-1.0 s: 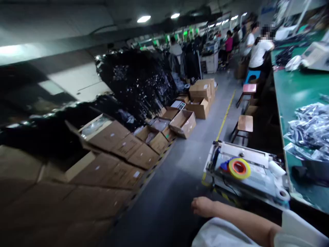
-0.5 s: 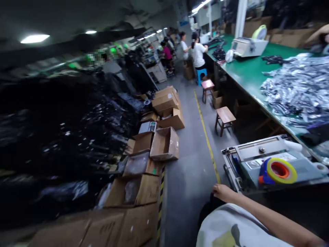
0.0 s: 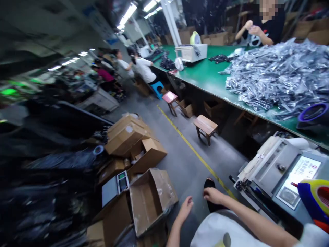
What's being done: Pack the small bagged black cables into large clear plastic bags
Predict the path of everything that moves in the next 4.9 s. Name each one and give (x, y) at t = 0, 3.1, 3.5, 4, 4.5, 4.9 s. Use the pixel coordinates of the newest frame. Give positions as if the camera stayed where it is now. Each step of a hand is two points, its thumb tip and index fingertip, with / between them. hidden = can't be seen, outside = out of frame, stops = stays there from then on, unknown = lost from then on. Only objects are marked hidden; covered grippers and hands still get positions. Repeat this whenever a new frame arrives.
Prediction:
stack of large clear plastic bags: hidden (187, 82) (169, 95) (164, 83) (167, 79) (189, 61)
left hand: (193, 200)/(191, 197) (175, 82)/(185, 85) (165, 96)/(167, 98) (162, 82)/(164, 85) (165, 77)/(168, 79) (183, 58)/(183, 60)
right hand: (206, 198)/(204, 198) (192, 77)/(194, 81) (175, 89)/(175, 92) (166, 82)/(166, 84) (171, 78)/(172, 80) (196, 66)/(198, 68)

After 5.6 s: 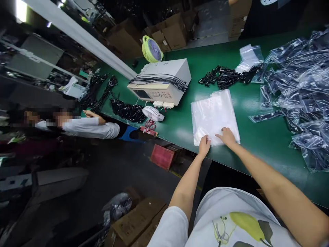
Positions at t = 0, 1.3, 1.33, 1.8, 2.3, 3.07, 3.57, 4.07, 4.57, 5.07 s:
stack of large clear plastic bags: (214, 118) (223, 118) (223, 118) (221, 119) (221, 120) (214, 122) (219, 124) (224, 124) stops
bunch of bagged black cables: hidden hidden hidden hidden hidden hidden hidden hidden outside (311, 157)
left hand: (209, 141)/(208, 135) (205, 128)/(195, 125) (203, 128)/(193, 126) (208, 128)/(207, 126) (211, 128)/(208, 125) (241, 126)/(240, 123) (261, 133)/(255, 132) (287, 133)/(280, 129) outside (327, 154)/(316, 156)
right hand: (217, 133)/(221, 132) (267, 124)/(268, 125) (266, 124)/(266, 124) (224, 126)/(227, 125) (224, 132)/(225, 126) (253, 156)/(250, 154) unknown

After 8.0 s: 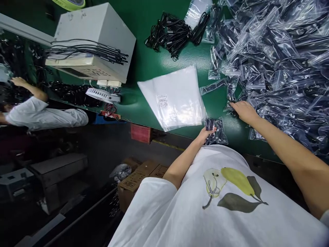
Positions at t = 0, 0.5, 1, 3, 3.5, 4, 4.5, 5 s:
large clear plastic bag with label: hidden hidden hidden (203, 126) (200, 134) (198, 141) (211, 125) (211, 125)
bunch of bagged black cables: (216, 131) (216, 130) (221, 127) hidden hidden (190, 109) stops
left hand: (216, 131)/(215, 126) (215, 133)/(215, 129) (219, 129)/(225, 130) (227, 173)/(236, 169) unknown
right hand: (240, 109)/(230, 103) (227, 119)/(231, 115) (214, 130)/(216, 127) unknown

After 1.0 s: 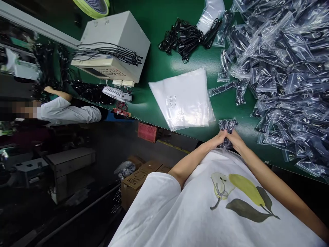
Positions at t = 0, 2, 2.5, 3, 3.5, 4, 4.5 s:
large clear plastic bag with label: hidden (211, 126) (208, 134) (205, 141) (219, 126) stops
bunch of bagged black cables: (227, 131) hidden hidden (197, 111) stops
bunch of bagged black cables: hidden hidden hidden hidden (224, 88) (223, 87) (249, 81)
left hand: (227, 131)/(233, 133) (236, 172)/(245, 170) unknown

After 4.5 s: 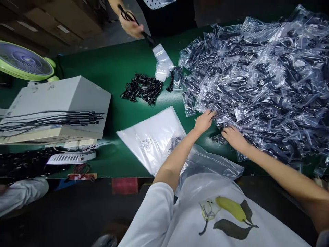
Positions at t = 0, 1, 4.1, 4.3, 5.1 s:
bunch of bagged black cables: (210, 117) (197, 134) hidden hidden hidden
bunch of bagged black cables: hidden hidden (197, 127) (196, 132) (184, 132)
left hand: (212, 119)/(216, 113) (202, 136)/(203, 128) (205, 122)/(205, 123) (204, 131)/(201, 130) (183, 137)/(187, 124)
right hand: (227, 136)/(221, 136) (228, 98)/(225, 101) (219, 127)/(218, 134) unknown

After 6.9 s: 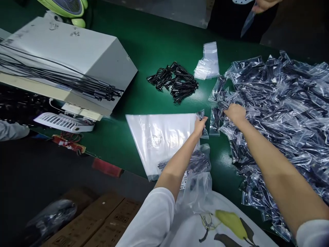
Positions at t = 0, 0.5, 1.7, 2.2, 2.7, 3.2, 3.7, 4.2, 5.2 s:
large clear plastic bag with label: (195, 175) (195, 175) (195, 175) (195, 175) (195, 175) (188, 194) outside stops
bunch of bagged black cables: (202, 121) (213, 119) (201, 178) (195, 191) (220, 207) outside outside outside outside
left hand: (208, 119)/(208, 119) (215, 126)/(217, 122) (210, 181)/(207, 166) (203, 193)/(203, 172) outside/(227, 215) outside outside outside outside/(199, 244)
right hand: (222, 110)/(228, 110) (237, 141)/(236, 138) (276, 149)/(275, 142) (268, 140)/(271, 137) (205, 212)/(211, 189) outside outside outside (239, 189)/(243, 194)

